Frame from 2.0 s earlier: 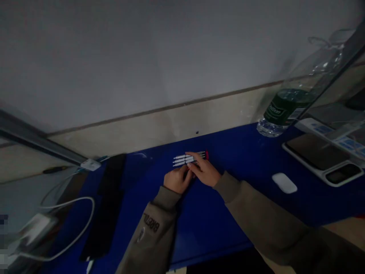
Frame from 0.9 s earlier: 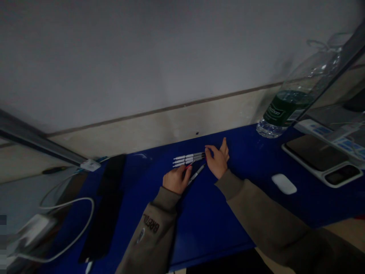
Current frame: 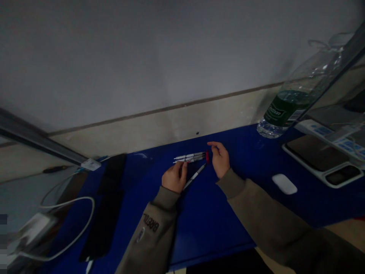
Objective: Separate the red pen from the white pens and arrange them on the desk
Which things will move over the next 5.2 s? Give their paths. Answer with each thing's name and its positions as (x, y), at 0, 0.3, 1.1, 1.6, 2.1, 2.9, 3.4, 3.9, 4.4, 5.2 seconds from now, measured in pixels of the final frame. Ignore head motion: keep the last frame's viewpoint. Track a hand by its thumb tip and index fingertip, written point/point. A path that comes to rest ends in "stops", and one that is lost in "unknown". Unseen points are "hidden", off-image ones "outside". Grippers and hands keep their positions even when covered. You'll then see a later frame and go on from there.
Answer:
red pen end piece: (207, 157) (207, 157) (207, 153) (202, 150) (202, 143) (203, 153) (203, 147) (205, 149) (203, 149) (202, 151)
white pen: (194, 177) (194, 177) (195, 175) (190, 168) (187, 165) stops
left hand: (186, 165)/(185, 166) (177, 161)/(182, 164) (195, 171)/(189, 169) (190, 170)/(188, 168) (187, 165)/(183, 165) (191, 169)/(189, 168) stops
right hand: (215, 146)/(208, 144) (215, 143)/(214, 142) (209, 150)/(203, 147) (206, 150)/(202, 146) (205, 147)/(204, 145) (208, 144)/(205, 150) (207, 146)/(201, 149) (205, 146)/(201, 152) (203, 147)/(198, 151) (202, 148)/(197, 153)

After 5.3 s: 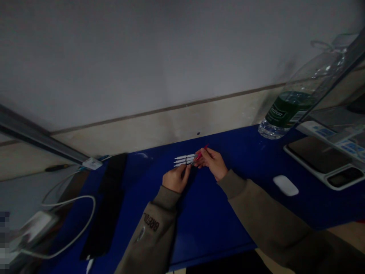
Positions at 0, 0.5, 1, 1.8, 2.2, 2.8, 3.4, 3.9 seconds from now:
red pen end piece: (202, 151) (201, 152) (201, 151) (200, 155) (197, 159) (194, 159) hidden hidden
left hand: (190, 168)/(187, 171) (189, 167)/(186, 171) (189, 167)/(187, 171) (190, 168)/(189, 168) (191, 170)/(189, 167) (189, 168)/(189, 163) (188, 168)/(190, 166) (190, 169)/(191, 166)
right hand: (202, 149)/(197, 154) (201, 150)/(195, 153) (200, 151)/(195, 152) (193, 159)/(193, 159) (189, 166)/(190, 165) (191, 163)/(191, 164) (193, 161)/(192, 165) (193, 162)/(191, 160)

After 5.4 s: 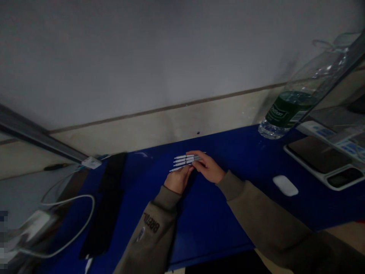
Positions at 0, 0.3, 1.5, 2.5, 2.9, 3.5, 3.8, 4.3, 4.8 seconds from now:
red pen: hidden hidden (176, 161) (207, 160) (207, 161) (207, 162) (208, 162) (206, 167) (208, 168)
left hand: (192, 170)/(191, 169) (194, 172)/(194, 167) (175, 160)/(175, 160) (197, 171)/(197, 180) (190, 167)/(188, 175) (191, 168)/(188, 176) stops
right hand: (193, 163)/(187, 154) (193, 163)/(187, 157) (190, 167)/(187, 156) (221, 141)/(214, 158) (219, 141)/(216, 156) (217, 144)/(216, 157) (217, 144)/(215, 157) (214, 147)/(213, 157) (214, 147)/(215, 157)

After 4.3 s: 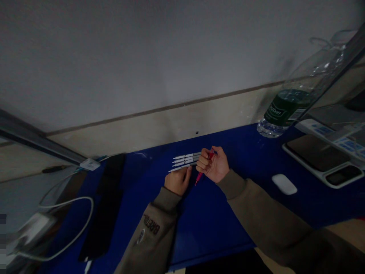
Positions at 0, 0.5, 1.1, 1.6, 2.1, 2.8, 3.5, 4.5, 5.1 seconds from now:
red pen: (204, 167) (206, 168) (208, 167) (207, 170) (208, 168) (198, 159) (174, 159) (158, 167) (158, 167)
left hand: (191, 169)/(188, 176) (192, 169)/(189, 176) (192, 170)/(189, 176) (192, 170)/(189, 176) (201, 179)/(195, 182) (192, 170)/(192, 173) (177, 160)/(178, 161) (142, 160)/(139, 161) (123, 168)/(109, 171)
right hand: (212, 147)/(211, 157) (212, 147)/(213, 157) (213, 147)/(214, 156) (212, 148)/(213, 156) (212, 147)/(212, 155) (214, 141)/(206, 149) (187, 170)/(186, 166) (190, 167)/(191, 168) (189, 166)/(191, 169)

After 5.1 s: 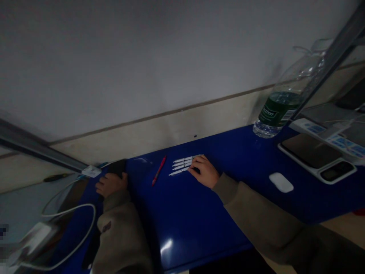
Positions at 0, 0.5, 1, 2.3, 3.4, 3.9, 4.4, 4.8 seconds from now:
white pen: (184, 170) (184, 170) hidden (190, 169) (189, 168) (189, 165) (188, 165) (184, 167)
gray pen end piece: hidden hidden hidden hidden (195, 165) (199, 159) (202, 153) (213, 147)
left hand: (125, 173)/(111, 177) (154, 163)/(149, 162) (192, 173)/(191, 169) (190, 174)/(189, 169) (189, 174)/(188, 169) (185, 170)/(185, 170) (186, 169)/(180, 176) (186, 169)/(182, 176)
right hand: (189, 169)/(191, 172) (192, 169)/(190, 169) (196, 170)/(193, 170) (193, 165)/(195, 173) (191, 170)/(187, 162) (195, 159)/(193, 159) (201, 151)/(198, 154) (210, 148)/(212, 151)

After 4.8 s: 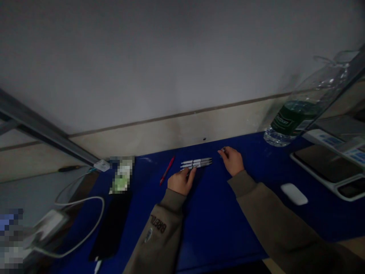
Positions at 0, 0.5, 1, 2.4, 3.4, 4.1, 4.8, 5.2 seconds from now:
left hand: (195, 170)/(190, 177) (195, 171)/(191, 177) (198, 176)/(199, 172) stops
right hand: (219, 151)/(221, 154) (216, 154)/(221, 151) (204, 164)/(201, 164) stops

